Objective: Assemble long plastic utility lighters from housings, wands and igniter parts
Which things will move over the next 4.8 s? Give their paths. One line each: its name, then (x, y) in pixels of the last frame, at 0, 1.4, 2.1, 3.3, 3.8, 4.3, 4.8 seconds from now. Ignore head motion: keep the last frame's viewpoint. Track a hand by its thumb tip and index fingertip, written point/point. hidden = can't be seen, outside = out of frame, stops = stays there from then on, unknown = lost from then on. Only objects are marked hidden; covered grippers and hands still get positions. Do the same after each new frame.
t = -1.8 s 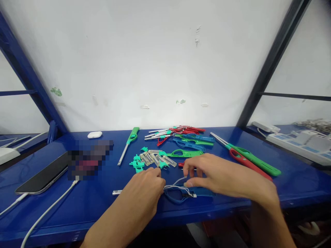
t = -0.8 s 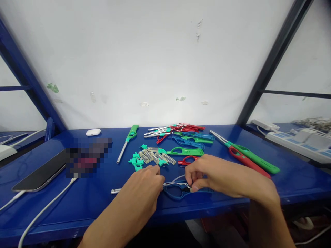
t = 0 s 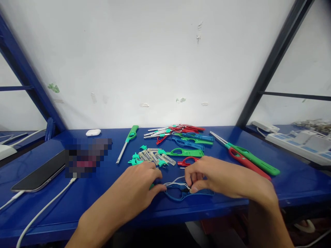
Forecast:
blue lighter housing half: (185, 192) (185, 194) (186, 193) (188, 192) (191, 192) (191, 192) (192, 190)
metal lighter wand with white wires: (169, 184) (113, 193) (117, 192) (122, 191) (123, 192) (124, 191) (123, 193)
green plastic trigger: (162, 163) (175, 182) (176, 191) (180, 188) (183, 188) stops
left hand: (161, 183)/(162, 184) (173, 177)/(178, 179) (167, 184)/(169, 192) (171, 183)/(170, 190) (173, 181)/(172, 188) (173, 182)/(174, 189) (177, 187)/(173, 189)
right hand: (192, 191)/(191, 190) (191, 191)/(193, 192) (191, 191)/(193, 191) (191, 191)/(195, 191) (195, 187)/(194, 193) (198, 186)/(195, 194) (192, 186)/(193, 189)

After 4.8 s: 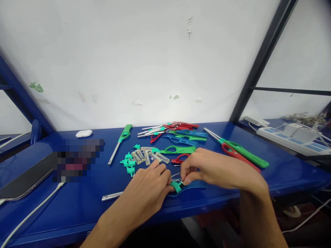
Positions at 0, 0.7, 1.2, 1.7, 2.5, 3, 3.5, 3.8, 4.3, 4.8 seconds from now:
blue lighter housing half: (184, 187) (177, 188) (176, 185) (177, 184) (179, 180) (181, 181) (187, 182) stops
metal lighter wand with white wires: (113, 196) (109, 197) (110, 196) (110, 196) (112, 195) (110, 202) (114, 194) (111, 204) stops
green plastic trigger: (176, 186) (174, 183) (173, 179) (173, 179) (173, 177) (174, 178) (174, 183) (177, 186) (178, 189) (179, 188)
left hand: (170, 186)/(166, 188) (161, 177)/(164, 183) (159, 175)/(164, 179) (156, 175)/(163, 179) (167, 180)/(165, 183) (166, 181)/(165, 185) (162, 183)/(166, 184) (167, 185)/(167, 186) (167, 181)/(168, 188) (169, 184)/(170, 186)
right hand: (184, 184)/(185, 187) (183, 185)/(183, 182) (182, 179)/(183, 177) (180, 179)/(181, 175) (180, 177)/(182, 178) (179, 179)/(183, 180) (182, 193)/(179, 178) (184, 193)/(179, 179) (186, 193)/(175, 168) (186, 193)/(176, 171)

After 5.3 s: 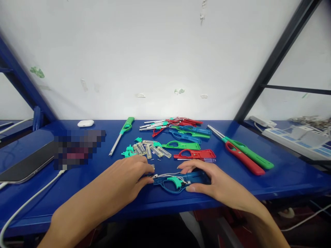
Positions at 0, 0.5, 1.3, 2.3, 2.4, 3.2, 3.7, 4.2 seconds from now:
metal lighter wand with white wires: (155, 176) (155, 177) (155, 178) (156, 181) (156, 181) (159, 181) (107, 191) (111, 186)
left hand: (150, 177)/(156, 177) (152, 181)/(155, 182) (152, 180)/(157, 182) (150, 184)/(155, 191) (150, 185)/(155, 192) (148, 184)/(154, 191) (156, 181)/(156, 193) (159, 177)/(168, 185)
right hand: (185, 190)/(179, 170) (185, 190)/(179, 172) (184, 190)/(179, 173) (184, 189)/(179, 173) (184, 189)/(179, 173) (184, 188)/(179, 174) (185, 189)/(178, 171) (186, 191)/(178, 161)

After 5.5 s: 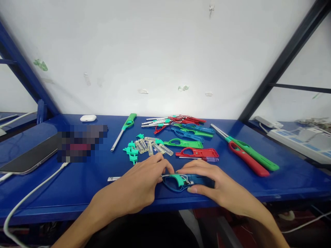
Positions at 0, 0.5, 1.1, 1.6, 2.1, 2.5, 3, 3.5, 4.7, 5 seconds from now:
left hand: (157, 178)/(171, 179) (161, 174)/(172, 173) (173, 174)/(172, 179) (173, 172)/(171, 177) (162, 173)/(174, 181) (166, 174)/(174, 183) (166, 173)/(169, 179) (173, 178)/(170, 180) (166, 172)/(169, 180) (166, 172)/(169, 180)
right hand: (186, 190)/(175, 172) (186, 190)/(174, 172) (186, 189)/(177, 178) (186, 188)/(178, 176) (187, 190)/(179, 176) (186, 190)/(179, 181) (186, 190)/(178, 183) (189, 180)/(182, 179) (188, 179)/(182, 174) (186, 181)/(182, 172)

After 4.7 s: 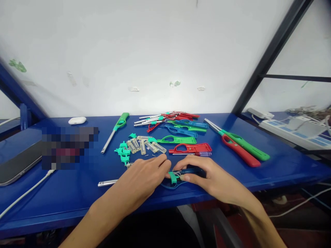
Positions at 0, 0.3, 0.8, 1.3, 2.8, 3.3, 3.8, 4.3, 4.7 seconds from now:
blue lighter housing half: (180, 180) (180, 179) (180, 176) (184, 174) (177, 178) stops
left hand: (159, 171)/(162, 178) (159, 171)/(162, 178) (151, 169)/(162, 178) (156, 169)/(172, 172) (161, 170)/(173, 174) (158, 171)/(172, 173) (163, 170)/(174, 173) (160, 172)/(173, 174) (159, 170)/(173, 173)
right hand: (180, 176)/(174, 171) (179, 178)/(174, 170) (178, 181)/(174, 171) (180, 181)/(181, 170) (179, 176)/(180, 176) (179, 172)/(180, 173) stops

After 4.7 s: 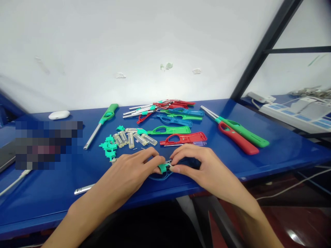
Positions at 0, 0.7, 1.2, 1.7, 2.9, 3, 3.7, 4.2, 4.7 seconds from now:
blue lighter housing half: (168, 173) (171, 175) (173, 177) (173, 177) (171, 184) stops
metal lighter wand with white wires: (84, 189) (90, 181) (88, 184) (85, 191) (83, 188) (82, 188) (89, 181) stops
green plastic trigger: (163, 167) (165, 169) (166, 170) (166, 172) (167, 177) stops
left hand: (148, 165)/(162, 167) (151, 166)/(163, 169) (157, 169)/(164, 170) (159, 170)/(164, 171) (145, 176)/(169, 176) (147, 175)/(167, 178) (142, 172)/(169, 176) (139, 171)/(166, 176) (143, 177)/(165, 180)
right hand: (170, 167)/(171, 168) (170, 165)/(173, 168) (169, 166)/(174, 168) (170, 168)/(177, 170) (172, 179)/(176, 179) (172, 180)/(176, 179) (172, 185)/(176, 182) stops

